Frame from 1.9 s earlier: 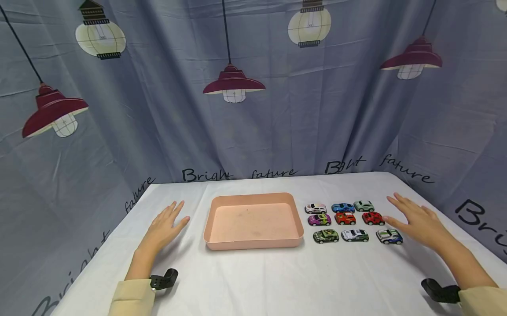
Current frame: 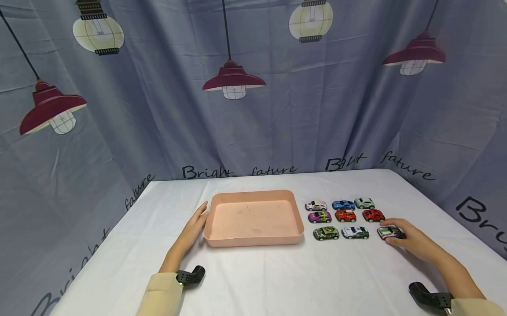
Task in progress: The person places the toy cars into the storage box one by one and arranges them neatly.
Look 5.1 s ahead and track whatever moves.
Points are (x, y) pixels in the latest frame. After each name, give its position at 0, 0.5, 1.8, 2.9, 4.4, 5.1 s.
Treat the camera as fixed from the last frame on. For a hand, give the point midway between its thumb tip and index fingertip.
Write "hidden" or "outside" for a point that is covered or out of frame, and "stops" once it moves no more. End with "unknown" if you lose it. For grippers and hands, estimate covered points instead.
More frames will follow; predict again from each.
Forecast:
white, green and blue toy car: (391, 233) (391, 234) (388, 231) (385, 231) (371, 226) (356, 218)
right hand: (388, 233) (390, 234) (389, 230) (387, 229) (373, 224) (357, 217)

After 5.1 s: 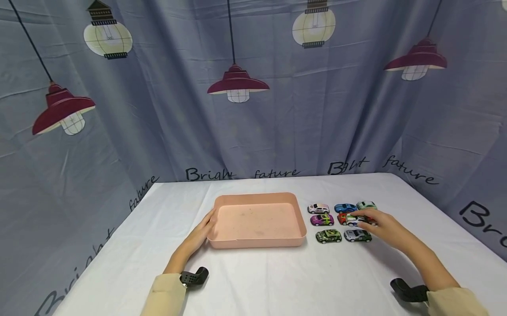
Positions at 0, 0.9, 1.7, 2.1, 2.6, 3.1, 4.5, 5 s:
white, green and blue toy car: (358, 220) (330, 217) (297, 217) (278, 219) (259, 221) (241, 225) (232, 235) (232, 235)
right hand: (359, 219) (333, 216) (299, 216) (281, 219) (261, 221) (245, 226) (237, 238) (236, 237)

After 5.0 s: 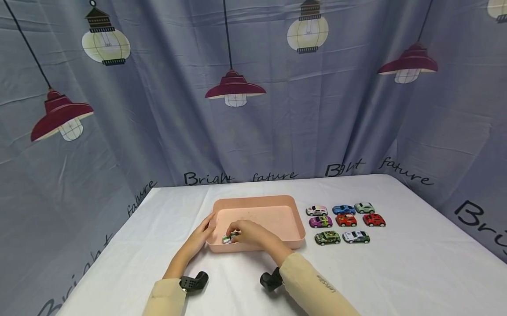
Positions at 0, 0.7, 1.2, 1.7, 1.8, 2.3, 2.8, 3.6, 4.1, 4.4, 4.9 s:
right hand: (236, 240) (238, 232) (244, 225) (252, 222) (254, 221) (265, 218) (274, 218) (291, 217) (301, 213) (310, 211) (328, 209)

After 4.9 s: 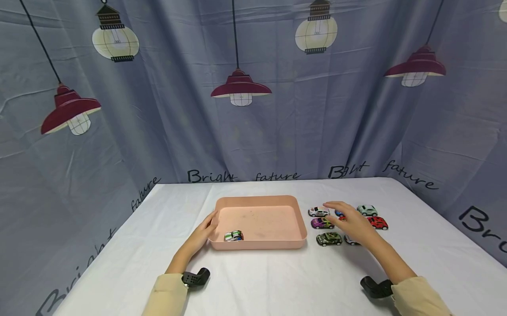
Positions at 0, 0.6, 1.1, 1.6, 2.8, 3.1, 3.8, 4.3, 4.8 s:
red toy car with black windows: (377, 223) (377, 223) (377, 223) (376, 222) (376, 223) (377, 223) (374, 218) (367, 212) (348, 210)
right hand: (330, 210) (356, 209) (375, 212) (379, 220) (382, 223) (383, 222) (380, 217) (373, 211) (351, 210)

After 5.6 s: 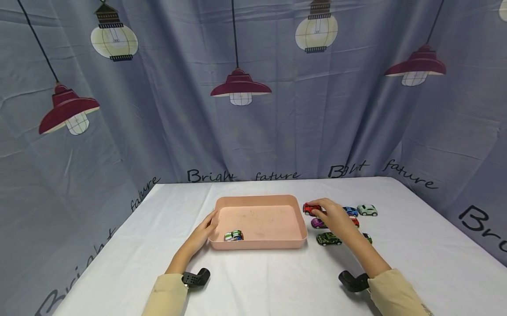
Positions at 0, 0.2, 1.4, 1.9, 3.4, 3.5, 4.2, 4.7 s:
red toy car with black windows: (313, 209) (303, 208) (247, 217) (234, 223) stops
right hand: (317, 208) (306, 207) (252, 217) (237, 222) (245, 219) (247, 218) (269, 208) (288, 206)

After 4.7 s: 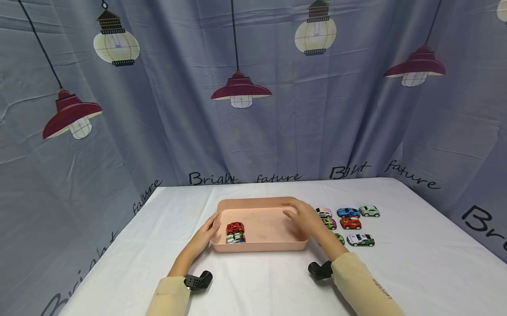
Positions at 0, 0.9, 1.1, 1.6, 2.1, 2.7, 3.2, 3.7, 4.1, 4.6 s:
mint green toy car: (369, 211) (369, 211) (369, 211) (369, 211) (366, 211) (367, 212) (364, 207) (350, 197) (330, 195) (310, 198)
right hand: (289, 207) (337, 205) (346, 206) (372, 208) (373, 211) (374, 211) (371, 205) (356, 194) (336, 193) (314, 196)

